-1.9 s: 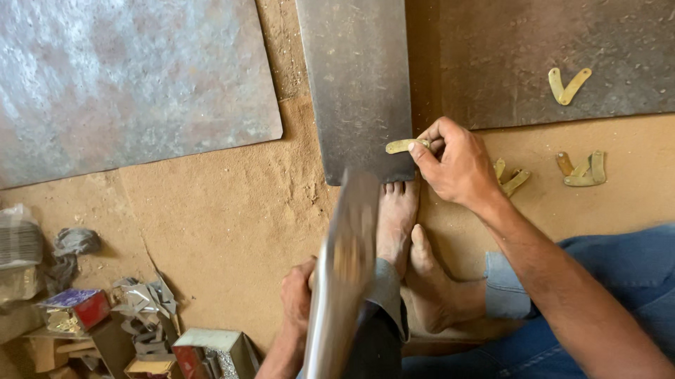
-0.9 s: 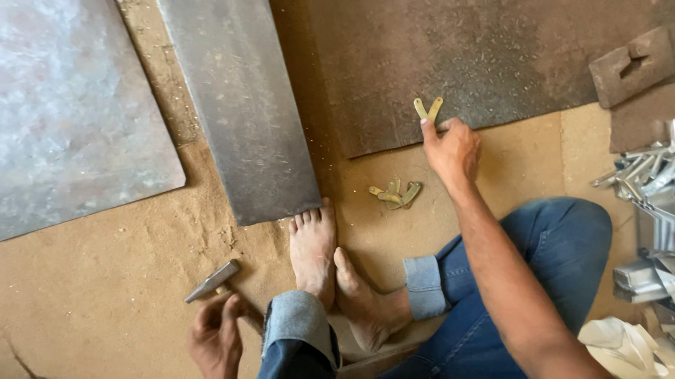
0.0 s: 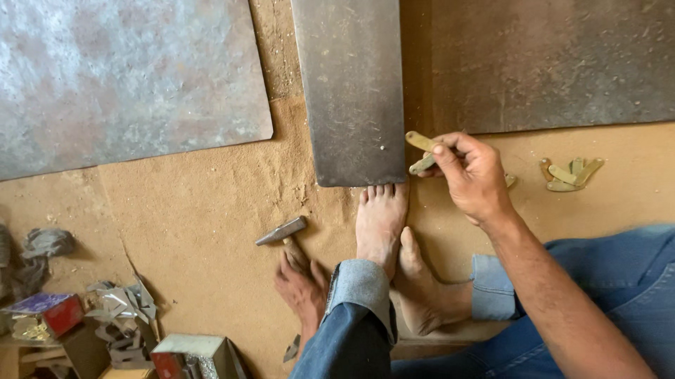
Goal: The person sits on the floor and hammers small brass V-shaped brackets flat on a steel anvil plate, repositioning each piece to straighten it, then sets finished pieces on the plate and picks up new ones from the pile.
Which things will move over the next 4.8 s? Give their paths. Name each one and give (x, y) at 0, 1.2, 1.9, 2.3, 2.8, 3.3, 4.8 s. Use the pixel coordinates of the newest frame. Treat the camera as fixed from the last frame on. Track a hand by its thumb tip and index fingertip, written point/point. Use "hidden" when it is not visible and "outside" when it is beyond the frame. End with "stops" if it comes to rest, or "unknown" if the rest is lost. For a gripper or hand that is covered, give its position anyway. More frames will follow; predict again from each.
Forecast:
wooden-handled hammer: (292, 249) (349, 246) (289, 267) (289, 267) (289, 267) (289, 267) (345, 198)
brass V-shaped bracket: (423, 149) (408, 158) (454, 191) (437, 200) (440, 189) (426, 149) (403, 142)
left hand: (360, 220)/(340, 201) (328, 271)/(315, 259) (396, 198)/(394, 182) (396, 197)/(394, 177) (397, 199)/(395, 179) (387, 160)/(379, 155) (330, 250)/(314, 239)
right hand: (435, 149)/(429, 150) (407, 148)/(412, 153) (464, 188)/(466, 181) (442, 205)/(444, 192) (450, 189)/(447, 184) (438, 149)/(434, 143) (411, 138)/(414, 140)

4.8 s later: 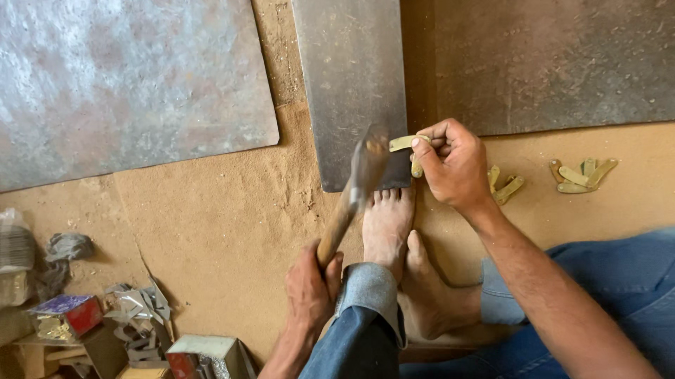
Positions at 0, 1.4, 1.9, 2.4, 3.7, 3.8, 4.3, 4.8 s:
wooden-handled hammer: (351, 202) (293, 253) stops
brass V-shaped bracket: (409, 145) (367, 140) stops
brass bracket with one brown arm: hidden (569, 170) (553, 165) (558, 180) hidden hidden (318, 112) (349, 35)
yellow brass V-shaped bracket: hidden hidden hidden hidden hidden hidden (362, 48) outside
left hand: (337, 254)/(322, 243) (402, 188)/(401, 166) (402, 182)/(403, 153) (406, 186)/(404, 155) unknown
right hand: (417, 141)/(420, 142) (584, 146)/(622, 150) (558, 138)/(602, 133) (557, 150)/(586, 149) outside (359, 11)/(365, 21) (364, 20)/(363, 14) outside

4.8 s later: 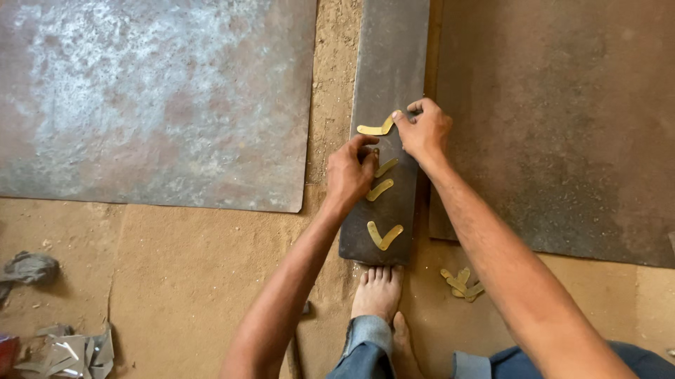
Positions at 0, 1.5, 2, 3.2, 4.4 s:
wooden-handled hammer: (298, 332) (298, 332) (298, 332) (279, 293) (122, 256)
steel punch: hidden outside outside (385, 111) (379, 158)
left hand: (372, 153)/(372, 139) outside outside (305, 309)/(291, 275) (288, 295)/(278, 273)
right hand: (393, 105)/(408, 103) (404, 253)/(394, 237) (387, 250)/(383, 228) (373, 115)/(376, 103) (364, 170)/(366, 158)

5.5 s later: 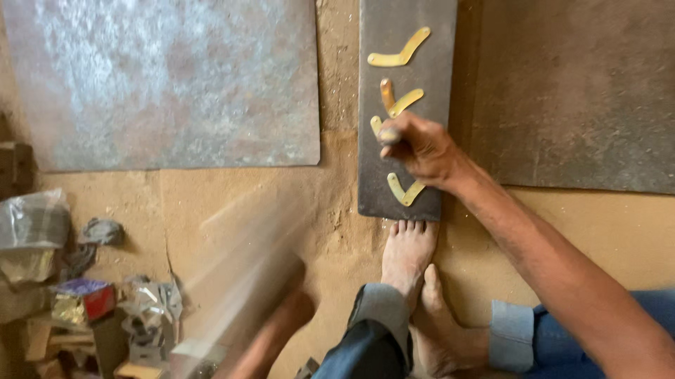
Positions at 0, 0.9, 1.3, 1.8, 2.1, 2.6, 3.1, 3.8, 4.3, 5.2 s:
wooden-handled hammer: (248, 274) (308, 303) (321, 270) (288, 289) stops
steel punch: (390, 137) (406, 207) (499, 176) (461, 265) (467, 241) (451, 115) (489, 234) (446, 242) (465, 254) (465, 254)
brass V-shaped bracket: (405, 193) (405, 193) (405, 193) (411, 225) (414, 241) (419, 181) (413, 190) stops
pale brass V-shaped bracket: (377, 126) (377, 126) (377, 126) (377, 126) (377, 126) (392, 131) (433, 224) (402, 176) (397, 186) (397, 186)
brass bracket with one brown arm: (398, 101) (398, 101) (398, 101) (398, 101) (398, 101) (398, 101) (398, 101) (398, 101) (435, 96) (391, 159)
left hand: (402, 226)/(397, 210) (309, 322)/(308, 307) (334, 296)/(330, 297) (430, 261)/(426, 223) (417, 249)/(404, 257) (409, 192)/(399, 172) (430, 228)/(425, 199) (397, 185)/(388, 180) (387, 200)/(373, 184) (389, 177)/(378, 159)
right hand: (382, 151)/(389, 132) (397, 212)/(396, 198) (453, 165)/(465, 161) (452, 250)/(451, 236) (437, 229)/(443, 224) (424, 116)/(463, 100) (458, 218)/(459, 211) (455, 228)/(469, 213) (462, 85)/(466, 78) (433, 15)/(469, 3)

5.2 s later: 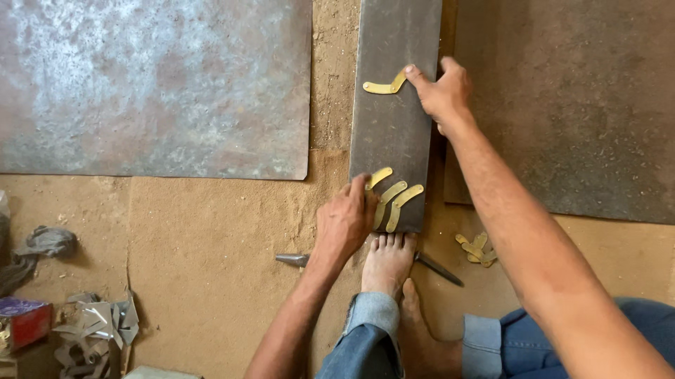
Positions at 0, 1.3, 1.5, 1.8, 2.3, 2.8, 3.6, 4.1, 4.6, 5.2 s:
wooden-handled hammer: (293, 260) (293, 260) (293, 260) (293, 260) (304, 282) (328, 223) (374, 155) (363, 168) (366, 159) (358, 166)
yellow brass V-shaped bracket: (390, 86) (406, 215) (404, 215) (402, 209) (390, 132) (385, 136) (378, 143) (380, 140) (377, 145) (380, 140)
left hand: (373, 196)/(362, 179) (402, 247)/(404, 242) (400, 246)/(402, 242) (390, 244)/(389, 233) (305, 318)/(288, 291) (318, 290)/(299, 253) (336, 231)/(325, 196) (337, 234)/(326, 205) (329, 234)/(321, 198) (330, 235)/(320, 204)
right hand: (415, 61)/(443, 55) (418, 190)/(416, 188) (418, 190)/(418, 186) (418, 175)/(416, 174) (408, 108)/(432, 92) (402, 112)/(403, 131) (397, 113)/(399, 128) stops

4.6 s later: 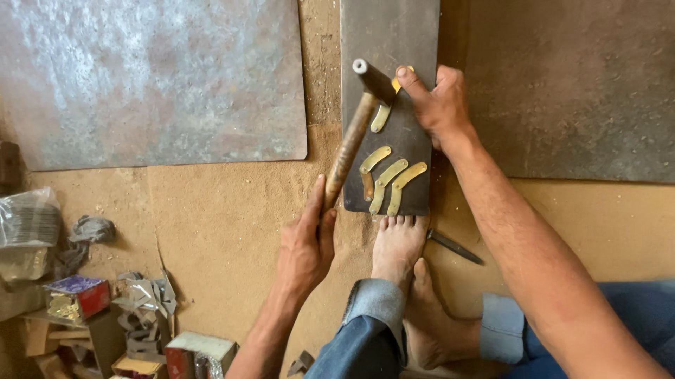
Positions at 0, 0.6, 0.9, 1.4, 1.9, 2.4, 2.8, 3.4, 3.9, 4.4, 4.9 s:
wooden-handled hammer: (353, 137) (352, 142) (347, 133) (365, 134) (305, 251) (290, 257) (290, 257) (290, 257) (290, 257) (291, 254) (292, 251)
brass bracket with one brown arm: (368, 168) (368, 168) (368, 168) (368, 168) (368, 168) (368, 168) (368, 168) (368, 168) (497, 57) (502, 86) (383, 117)
yellow brass V-shaped bracket: (384, 109) (388, 103) (387, 102) (409, 70) (438, 183) (387, 247) (388, 260) (318, 225) (267, 200) stops
left hand: (330, 216)/(318, 179) (336, 214)/(321, 184) (335, 218)/(322, 185) (329, 218)/(316, 183) (324, 294)/(306, 278) (376, 249)/(378, 255) (368, 270)/(364, 266) (294, 219)/(298, 219) (292, 241)/(281, 234) (326, 267)/(308, 255) (321, 270)/(306, 254)
right hand: (400, 71)/(406, 89) (398, 70)/(405, 88) (399, 71)/(405, 86) (400, 72)/(406, 87) (466, 193)/(463, 182) (391, 249)/(391, 248) (390, 265)/(384, 257) (392, 181)/(409, 168) (538, 66)/(529, 71) (532, 64)/(526, 72) (415, 100)/(417, 97)

